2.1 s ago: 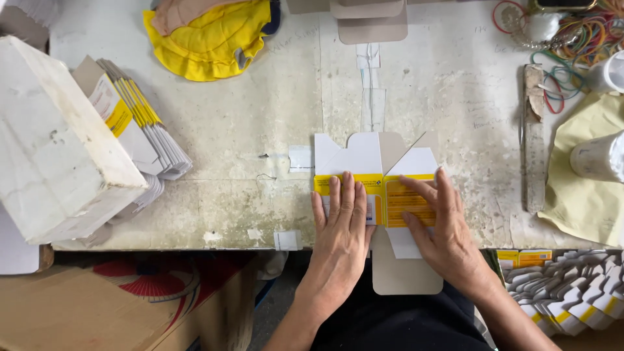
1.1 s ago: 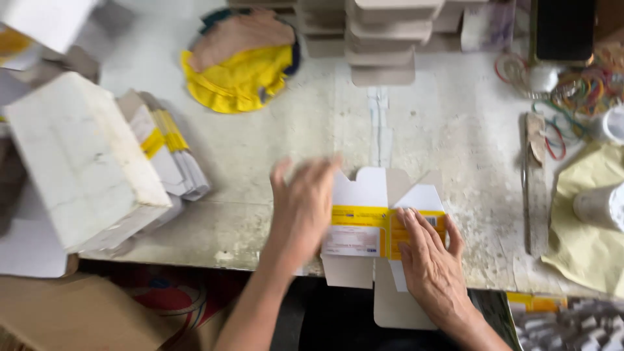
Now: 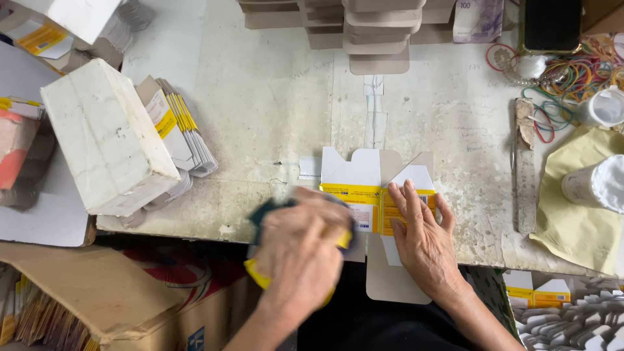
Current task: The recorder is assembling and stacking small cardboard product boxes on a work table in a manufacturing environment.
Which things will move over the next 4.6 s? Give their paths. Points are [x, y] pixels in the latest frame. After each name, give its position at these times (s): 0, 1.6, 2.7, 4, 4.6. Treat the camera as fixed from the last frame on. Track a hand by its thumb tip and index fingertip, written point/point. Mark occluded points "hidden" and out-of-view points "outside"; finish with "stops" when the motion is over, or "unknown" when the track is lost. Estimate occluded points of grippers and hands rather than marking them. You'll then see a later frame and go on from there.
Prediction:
yellow and peach cloth pad: [295, 240] [254, 209] stops
yellow and white flat carton: [380, 210] [331, 168] hidden hidden hidden
yellow and white flat carton: hidden hidden [392, 212] [398, 211] [403, 222]
left hand: [331, 247]/[338, 220] [381, 233]/[375, 198] [348, 226]/[351, 188] [372, 231]/[360, 185] [377, 238]/[368, 191]

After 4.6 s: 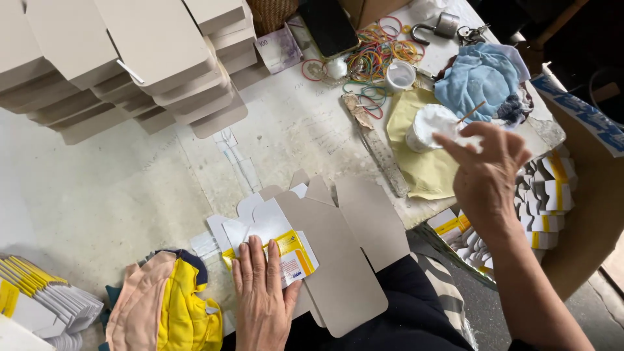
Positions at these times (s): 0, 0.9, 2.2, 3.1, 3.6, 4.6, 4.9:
yellow and white flat carton: [314, 252] [313, 247] [313, 245] [295, 241] [293, 242] [292, 251] [291, 253]
left hand: [299, 280]/[268, 243] [307, 281]/[269, 242] [304, 281]/[267, 244] [298, 272]/[261, 235] [296, 272]/[261, 235] [290, 272]/[283, 235] [286, 276]/[282, 243]
right hand: [463, 152]/[434, 138] [327, 238]/[314, 235] [404, 234]/[403, 193] [320, 242]/[305, 204] [316, 249]/[304, 209] [325, 263]/[298, 240] [322, 266]/[281, 214]

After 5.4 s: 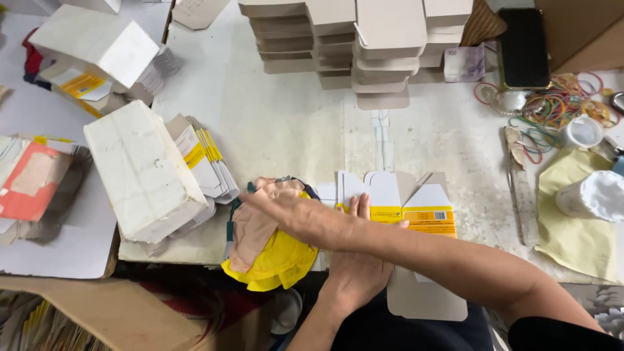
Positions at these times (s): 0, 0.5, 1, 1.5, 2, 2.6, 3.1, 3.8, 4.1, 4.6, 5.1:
yellow and white flat carton: [402, 224] [408, 235] [415, 258] hidden hidden hidden hidden hidden hidden hidden hidden
yellow and white flat carton: [389, 20] [389, 20] [400, 199] [404, 229] [410, 228] [409, 228] [411, 228] [410, 227] [410, 229] [410, 226] [400, 224]
left hand: [394, 247]/[400, 218] [394, 253]/[406, 222] [387, 252]/[395, 228] [366, 269]/[363, 260] [373, 248]/[368, 209] [385, 254]/[368, 214] [387, 252]/[369, 212] stops
right hand: [286, 215]/[249, 183] [398, 53]/outside [472, 253]/[445, 197] [399, 251]/[420, 197] [422, 233]/[453, 188] [400, 253]/[421, 191] [421, 226]/[408, 209] [432, 260]/[410, 245] [500, 235]/[510, 201] [472, 240]/[524, 179] [420, 235]/[435, 185]

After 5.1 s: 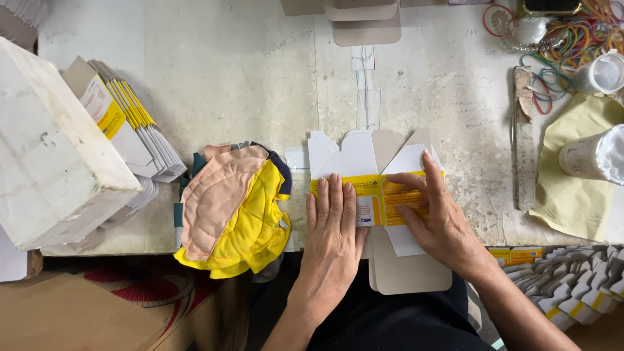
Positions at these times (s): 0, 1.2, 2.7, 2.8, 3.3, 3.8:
yellow and peach cloth pad: [234, 209] [303, 194] [236, 181] stops
left hand: [368, 228]/[346, 185] [340, 202]/[351, 176] [358, 204]/[371, 167] [370, 201]/[365, 159] [359, 205]/[384, 174] [363, 206]/[384, 178]
right hand: [403, 209]/[425, 155] [397, 208]/[424, 157] [398, 206]/[413, 168] [400, 208]/[403, 173] [417, 242]/[407, 206] [427, 207]/[447, 156]

